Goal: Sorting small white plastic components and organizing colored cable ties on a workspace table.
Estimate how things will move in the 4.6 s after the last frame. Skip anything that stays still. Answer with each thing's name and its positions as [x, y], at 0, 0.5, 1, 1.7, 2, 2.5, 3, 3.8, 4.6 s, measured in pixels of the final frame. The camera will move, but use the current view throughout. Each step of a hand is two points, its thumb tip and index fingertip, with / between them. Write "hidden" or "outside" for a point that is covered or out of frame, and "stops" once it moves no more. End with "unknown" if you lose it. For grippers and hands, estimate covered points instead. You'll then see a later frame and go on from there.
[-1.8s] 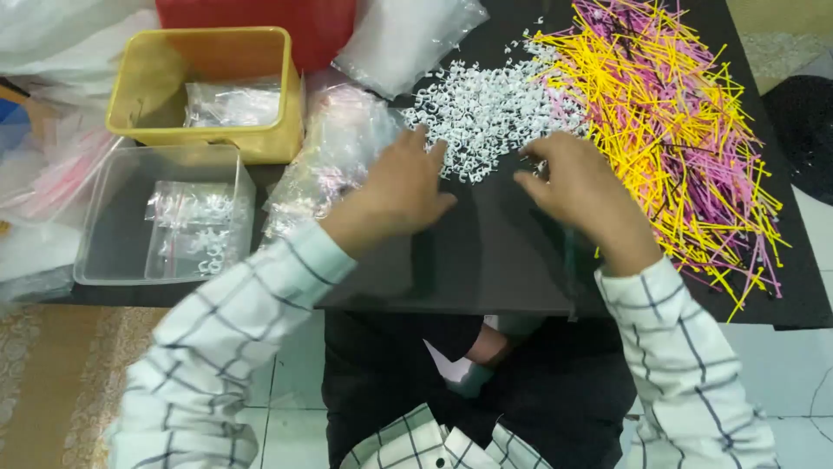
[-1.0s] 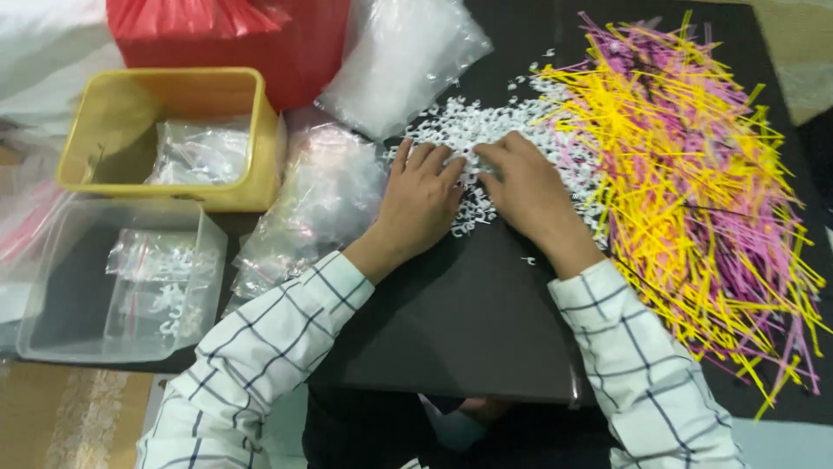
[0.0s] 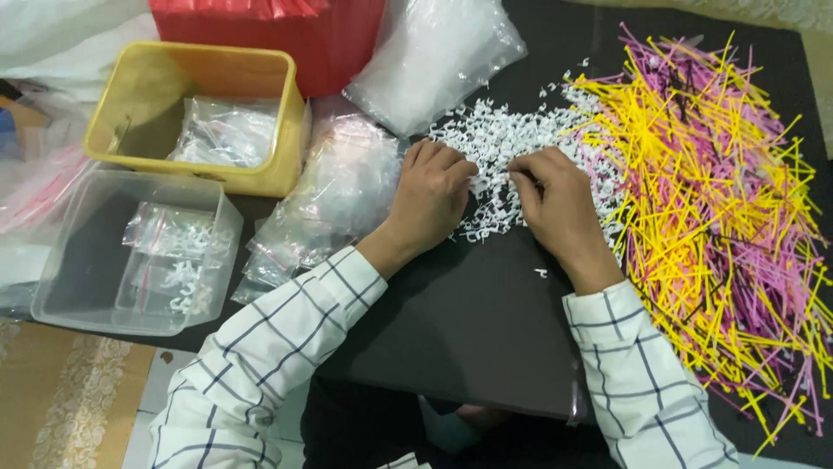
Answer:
small white cable clip: hidden hidden [518, 194] [506, 210] [506, 209] [506, 206] [496, 197] [506, 211] [504, 307]
small white cable clip: hidden hidden hidden hidden hidden hidden hidden [525, 191] [517, 254]
left hand: [463, 180]/[472, 173] [476, 189]/[481, 178] [475, 197]/[482, 186] [500, 224]/[502, 200] [499, 220]/[506, 205] [497, 211]/[498, 205] [491, 203]/[498, 192] [497, 220]/[506, 209] [499, 308]/[492, 297]
right hand: [511, 172]/[507, 166] [515, 179]/[510, 170] [524, 193]/[514, 187] [512, 212]/[507, 197] [507, 214]/[504, 198] [507, 226]/[502, 202] [511, 200]/[511, 182] [526, 202]/[520, 186] [527, 254]/[523, 260]

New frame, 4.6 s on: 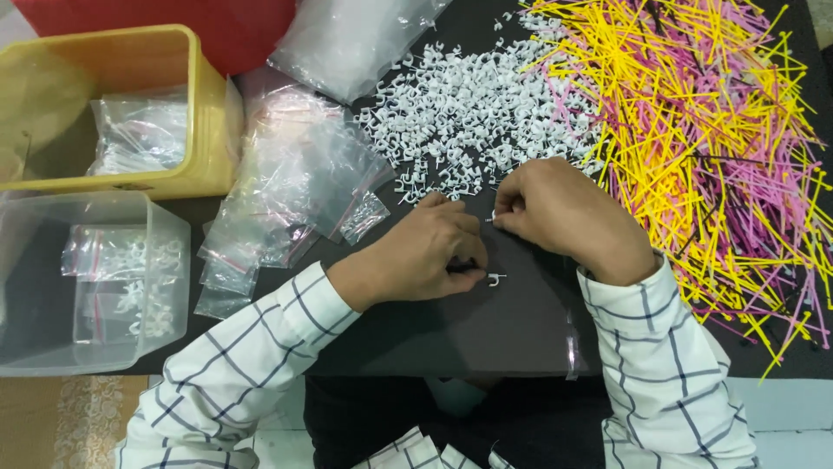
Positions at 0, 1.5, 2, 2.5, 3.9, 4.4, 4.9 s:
small white cable clip: [493, 218] [497, 273] stops
small white cable clip: hidden hidden [483, 161] [496, 166] [482, 199] [479, 208] [487, 250]
left hand: [481, 279]/[473, 268] [457, 206]/[461, 189] [453, 197]/[454, 184] [457, 192]/[456, 185] [477, 206]/[484, 196] [478, 201]/[480, 194] [447, 180]/[457, 165]
right hand: [505, 214]/[502, 221] [502, 169]/[490, 139] [485, 167]/[476, 146] [498, 168]/[495, 163] [480, 206]/[481, 194] [484, 212]/[481, 199] [496, 238]/[487, 233]

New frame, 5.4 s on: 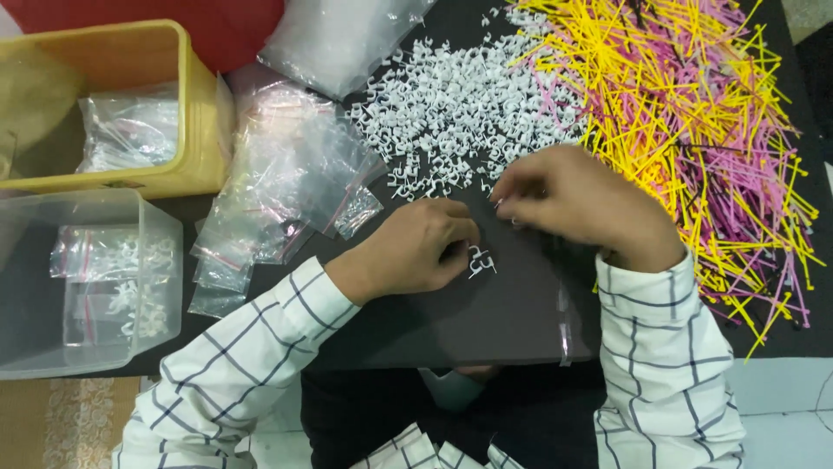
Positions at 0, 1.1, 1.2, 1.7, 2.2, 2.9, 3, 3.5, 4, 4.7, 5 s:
small white cable clip: hidden hidden hidden hidden hidden [477, 206] [473, 230] [465, 247] [461, 265] stops
left hand: [466, 247]/[470, 247] [453, 193]/[444, 151] [442, 186]/[437, 145] [439, 186]/[440, 157] [436, 189]/[444, 169] [442, 195]/[451, 179] [442, 196]/[453, 181] [462, 253]/[464, 248] [454, 269]/[463, 257] [448, 227]/[465, 216] [444, 224]/[455, 219]
right hand: [511, 214]/[499, 203] [501, 143]/[490, 133] [489, 146]/[479, 122] [493, 137]/[487, 126] [476, 187]/[468, 163] [480, 215]/[476, 204] [479, 240]/[474, 228] [486, 277]/[480, 255] [485, 274]/[473, 257] [514, 200]/[510, 188] [519, 193]/[517, 188]

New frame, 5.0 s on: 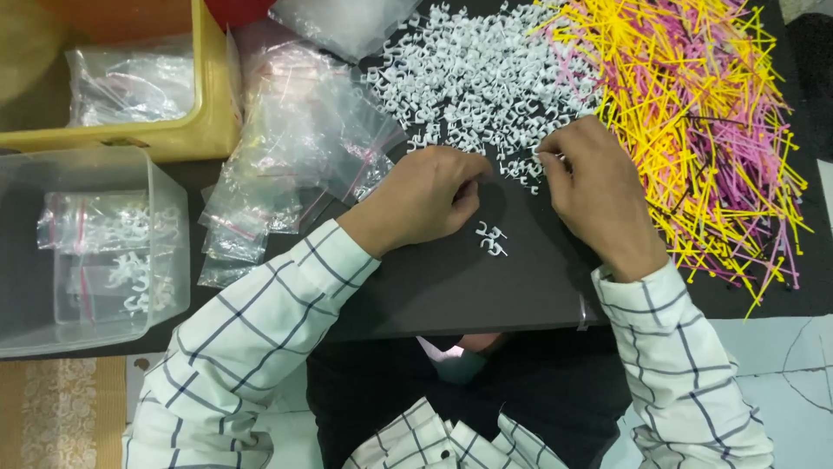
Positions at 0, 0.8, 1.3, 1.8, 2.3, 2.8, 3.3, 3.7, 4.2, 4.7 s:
small white cable clip: [539, 155] [508, 229] [507, 228] [518, 230] [512, 233] [505, 235] [505, 234] [493, 235] stops
left hand: [470, 187]/[481, 182] [480, 229]/[488, 219] [491, 228]/[496, 221] [482, 223]/[490, 216] [467, 241]/[487, 227] [472, 244]/[491, 229] [462, 246]/[485, 226] [459, 244]/[477, 228] [469, 250]/[474, 236] [462, 246]/[477, 231]
right hand: [543, 156]/[540, 151] [519, 235]/[516, 229] [518, 233]/[513, 221] [525, 235]/[522, 216] [507, 256]/[513, 226] [498, 262]/[508, 223] [501, 258]/[508, 228] [504, 258]/[505, 231] stops

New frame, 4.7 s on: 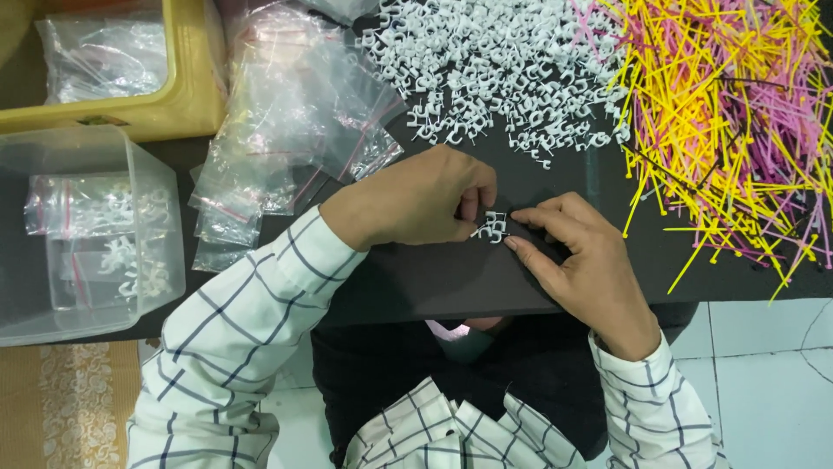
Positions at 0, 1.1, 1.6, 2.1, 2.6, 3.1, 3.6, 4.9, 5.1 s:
small white cable clip: hidden hidden hidden hidden hidden hidden [493, 83] [474, 83] [480, 153]
small white cable clip: hidden hidden hidden hidden [556, 29] [516, 54] [501, 82] [504, 72] [501, 82]
left hand: [465, 227]/[481, 211] [456, 146]/[467, 122] [462, 131]/[467, 112] [470, 112]/[470, 110] [467, 104]/[476, 92] [503, 78]/[517, 55] [505, 90]/[504, 70] [472, 83]/[486, 77] [475, 146]/[490, 157]
right hand: [512, 239]/[510, 216] [550, 122]/[547, 94] [542, 66]/[536, 42] [562, 54]/[550, 17] [566, 46]/[557, 11] [537, 67]/[527, 36] [511, 82]/[504, 53] [514, 72]/[503, 66] [510, 82]/[502, 72]

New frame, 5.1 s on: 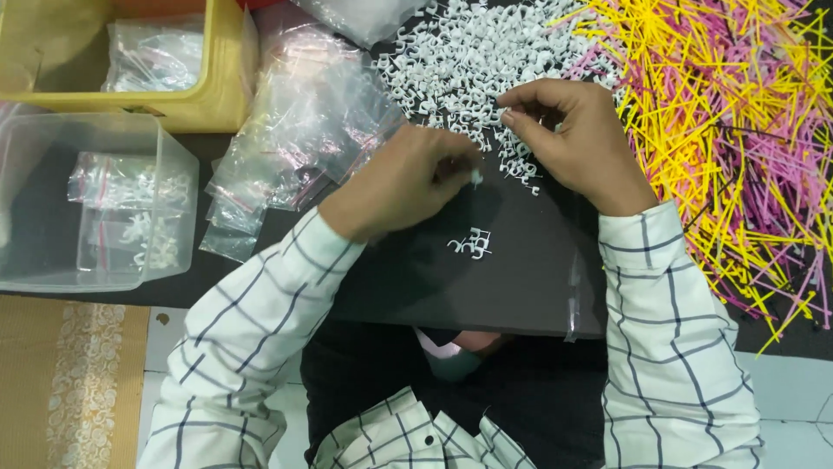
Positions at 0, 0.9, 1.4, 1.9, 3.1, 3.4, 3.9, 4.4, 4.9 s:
small white cable clip: [476, 176] [452, 191] [458, 229] [453, 235] stops
small white cable clip: [502, 113] [470, 190] [469, 220] [472, 221] [472, 227] [472, 227] [472, 227] hidden hidden
small white cable clip: hidden hidden hidden hidden hidden hidden [502, 96] [473, 180] hidden
small white cable clip: hidden hidden hidden hidden hidden hidden [548, 82] [514, 119] [472, 188]
left hand: [467, 169]/[479, 180] [445, 184]/[462, 175] [448, 227]/[460, 218] [445, 208]/[454, 201] [503, 89]/[511, 70] [505, 77]/[511, 69] [498, 103]/[507, 92] [456, 185]/[463, 179] [433, 152]/[430, 150]
right hand: [505, 114]/[500, 104] [480, 187]/[469, 176] [477, 212]/[471, 206] [479, 213]/[474, 210] [534, 105]/[533, 88] [546, 95]/[539, 85] [552, 89]/[545, 77] [512, 131]/[510, 109] [476, 186]/[470, 177]

